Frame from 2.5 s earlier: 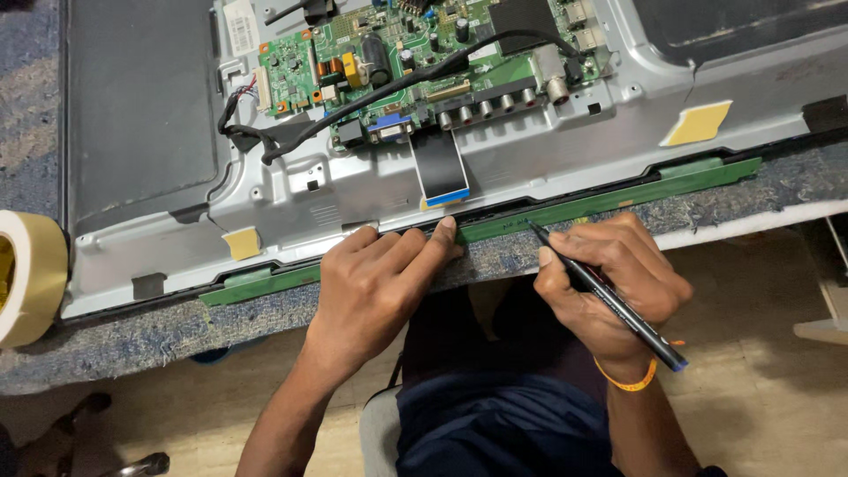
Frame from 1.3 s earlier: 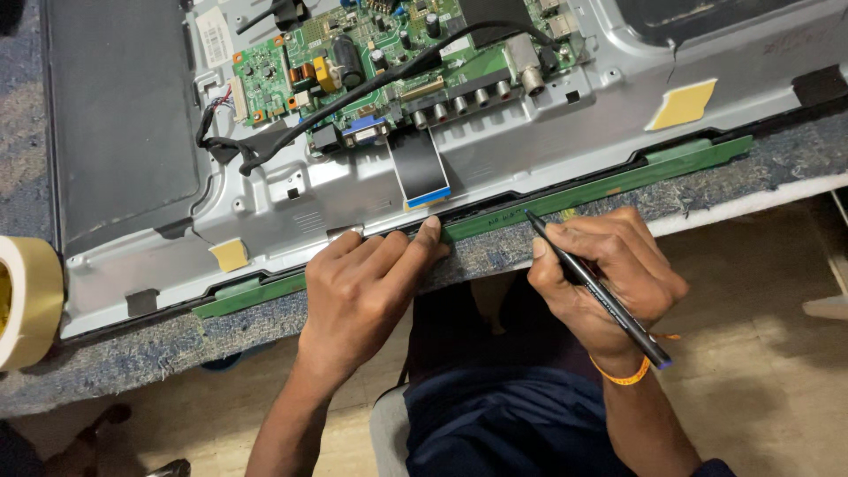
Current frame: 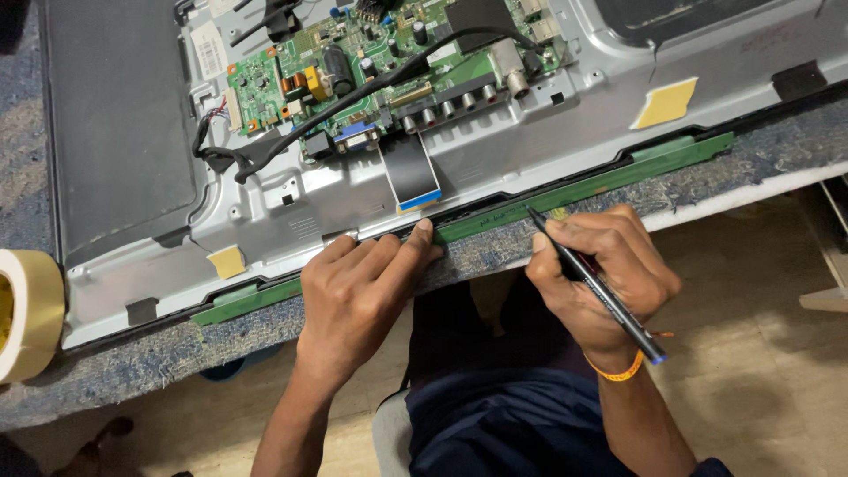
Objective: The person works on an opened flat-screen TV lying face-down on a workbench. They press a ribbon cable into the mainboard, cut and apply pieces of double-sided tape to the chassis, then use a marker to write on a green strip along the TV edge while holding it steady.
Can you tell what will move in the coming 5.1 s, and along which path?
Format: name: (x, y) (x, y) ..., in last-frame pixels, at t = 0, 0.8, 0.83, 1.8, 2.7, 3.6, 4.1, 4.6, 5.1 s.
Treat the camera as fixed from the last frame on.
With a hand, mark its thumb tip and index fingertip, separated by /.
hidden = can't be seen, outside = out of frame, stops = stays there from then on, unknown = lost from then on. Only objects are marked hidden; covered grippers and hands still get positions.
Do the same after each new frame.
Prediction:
black marker with blue end: (596, 286) (612, 286) (611, 286) (612, 282) (620, 279) (637, 281) (628, 278) stops
right hand: (540, 233)/(558, 228) (546, 240)/(563, 233) (545, 240)/(561, 233) (548, 234)/(560, 225) (557, 230)/(577, 224) (567, 231)/(590, 223) (560, 229)/(587, 220) (570, 222)/(590, 218) (578, 220)/(595, 218)

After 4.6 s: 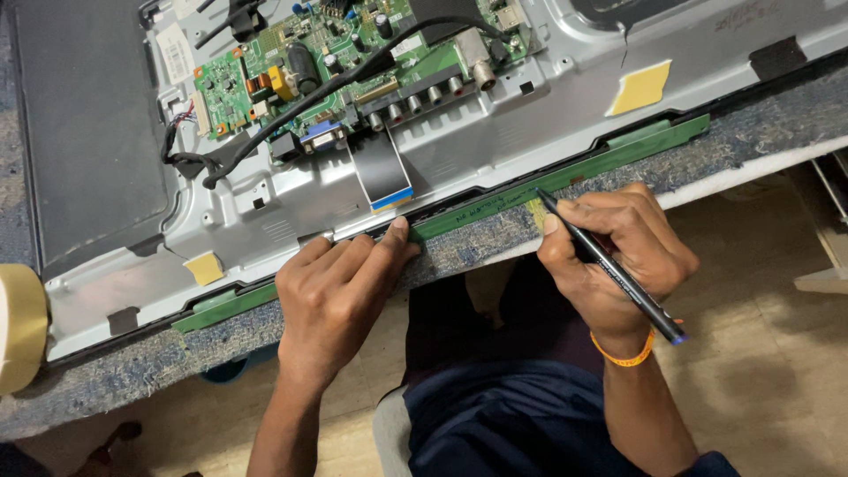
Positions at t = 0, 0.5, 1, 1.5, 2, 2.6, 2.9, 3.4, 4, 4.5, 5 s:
black marker with blue end: (611, 266) (612, 264) (628, 269) (632, 263) (642, 251) (654, 240) (664, 262) (627, 257) (627, 256) (626, 256) (636, 256)
left hand: (416, 248)/(404, 226) (417, 248)/(406, 225) (416, 249)/(406, 223) (426, 244)/(419, 216) (510, 213)/(490, 175) (503, 215)/(489, 173) (489, 230)/(448, 185) (518, 218)/(511, 175) (489, 224)/(512, 173) (490, 224)/(512, 176) (489, 225)/(512, 180)
right hand: (551, 214)/(570, 209) (559, 211)/(575, 209) (565, 214)/(585, 212) (573, 213)/(593, 210) (594, 204)/(617, 193) (612, 189)/(641, 177) (603, 204)/(628, 200) (568, 204)/(587, 201) (564, 201)/(579, 200) (562, 203)/(578, 200) (572, 200)/(591, 196)

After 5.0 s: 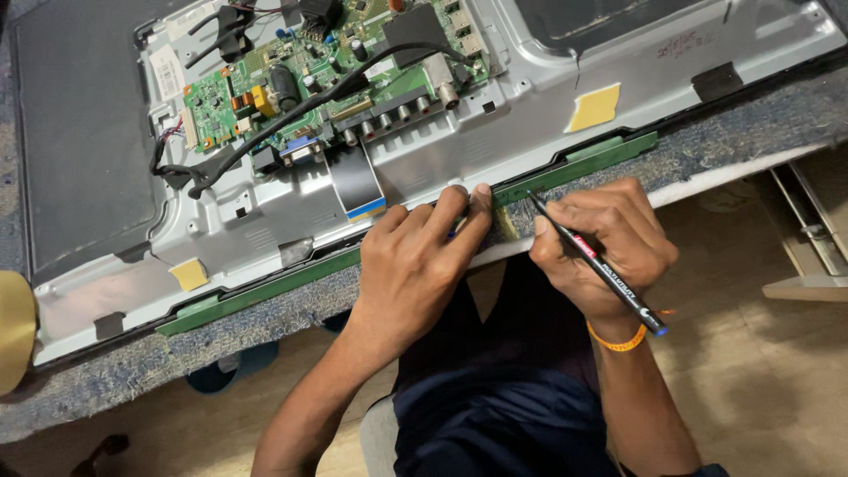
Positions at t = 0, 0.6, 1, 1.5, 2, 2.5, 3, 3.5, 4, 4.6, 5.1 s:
black marker with blue end: (596, 262) (596, 262) (601, 262) (613, 262) (644, 254) (631, 239) (625, 240) (628, 243) (643, 243) (630, 242) (630, 243)
left hand: (462, 234)/(481, 191) (459, 231)/(481, 188) (460, 231)/(481, 188) (460, 230)/(479, 188) (484, 215)/(493, 175) (484, 217)/(492, 178) (475, 225)/(489, 178) (474, 212)/(490, 171) (473, 212)/(490, 171) (474, 215)/(490, 173) (481, 212)/(491, 171)
right hand: (538, 210)/(555, 207) (541, 211)/(556, 204) (546, 205)/(563, 201) (560, 207)/(580, 206) (595, 205)/(608, 195) (571, 202)/(588, 197) (568, 201)/(583, 198) (572, 203)/(585, 196) (582, 200)/(598, 193) (572, 201)/(590, 194) (570, 201)/(590, 194)

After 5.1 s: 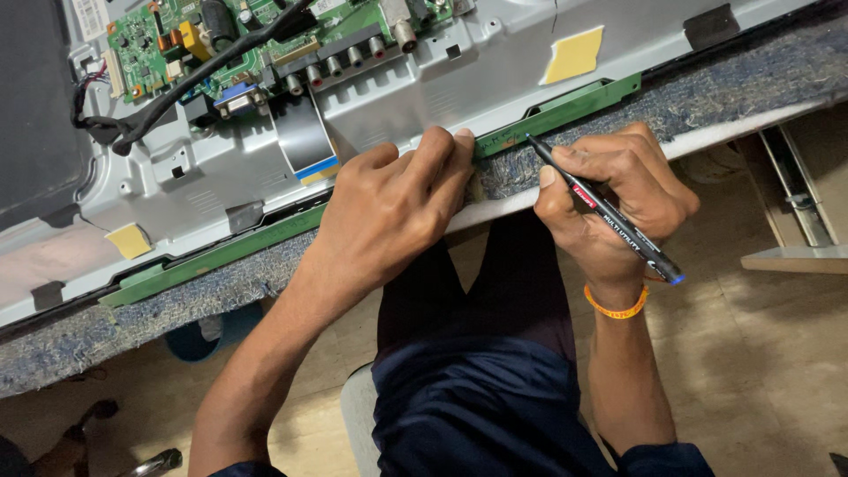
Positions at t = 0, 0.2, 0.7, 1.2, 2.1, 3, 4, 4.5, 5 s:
black marker with blue end: (606, 209) (607, 210) (612, 207) (615, 206) (620, 203) (645, 201) (638, 199) (641, 195) (642, 194)
right hand: (545, 164)/(567, 156) (547, 166)/(565, 158) (552, 161)/(571, 152) (558, 156)/(576, 148) (565, 153)/(583, 150) (580, 155)/(600, 152) (575, 158)/(596, 148) stops

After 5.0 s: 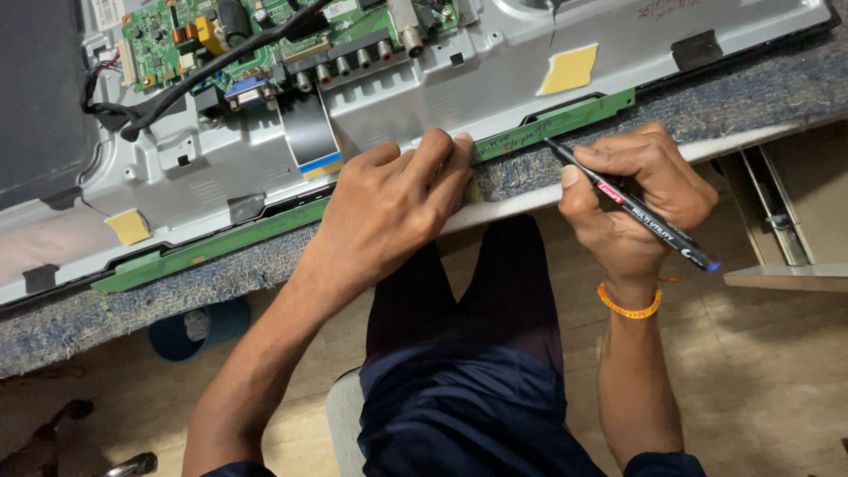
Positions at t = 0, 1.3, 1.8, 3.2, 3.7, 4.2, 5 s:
black marker with blue end: (631, 204) (631, 202) (634, 203) (642, 203) (639, 200) (642, 201) (650, 200)
right hand: (567, 165)/(584, 155) (570, 159)/(590, 152) (575, 157)/(594, 153) (585, 151)/(603, 152) (588, 150)/(604, 148) (593, 147)/(606, 149) (600, 145)/(616, 144)

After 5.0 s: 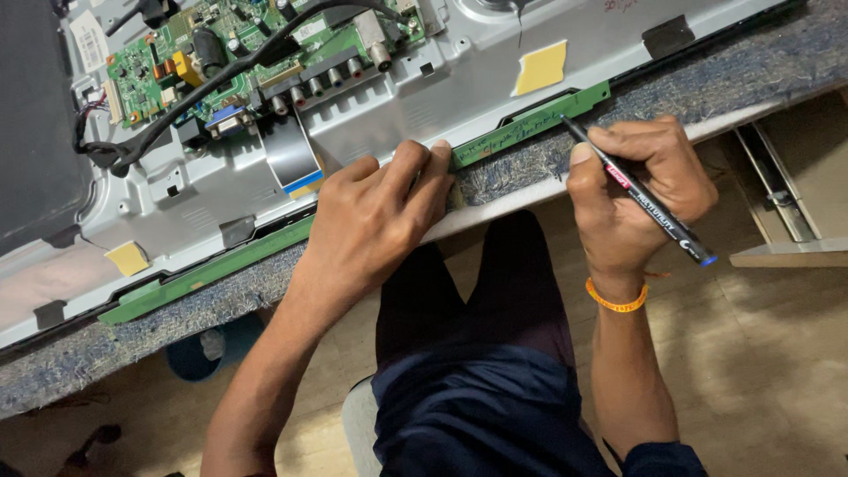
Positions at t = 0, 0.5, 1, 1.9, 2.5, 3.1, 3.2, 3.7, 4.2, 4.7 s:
right hand: (582, 139)/(599, 136) (586, 142)/(608, 139) (583, 143)/(606, 139) (573, 155)/(595, 150) (582, 143)/(602, 141) (584, 141)/(603, 139) (585, 141)/(603, 139) (580, 145)/(601, 143) (577, 147)/(595, 144) (586, 141)/(605, 137)

